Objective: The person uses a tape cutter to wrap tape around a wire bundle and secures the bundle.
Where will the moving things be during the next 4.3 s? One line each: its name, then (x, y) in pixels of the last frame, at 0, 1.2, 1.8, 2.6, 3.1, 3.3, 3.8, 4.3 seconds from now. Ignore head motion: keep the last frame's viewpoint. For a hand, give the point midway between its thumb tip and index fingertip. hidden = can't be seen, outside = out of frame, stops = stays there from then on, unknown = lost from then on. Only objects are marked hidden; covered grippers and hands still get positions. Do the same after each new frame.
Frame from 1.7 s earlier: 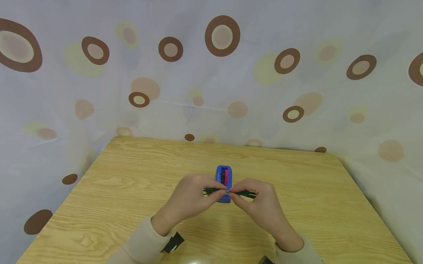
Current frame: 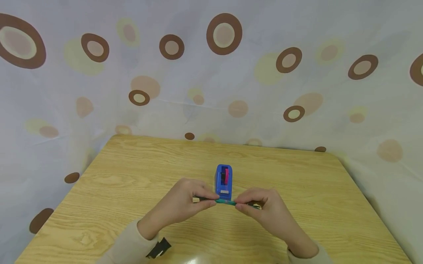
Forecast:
green wire bundle: (227, 202) (220, 229) (218, 242) (216, 251) stops
left hand: (222, 200) (213, 225) (212, 238) (207, 244) (205, 247) (205, 247) (209, 239) (215, 227)
right hand: (239, 202) (233, 225) (232, 240) (231, 249) (231, 251) (231, 250) (230, 243) (234, 228)

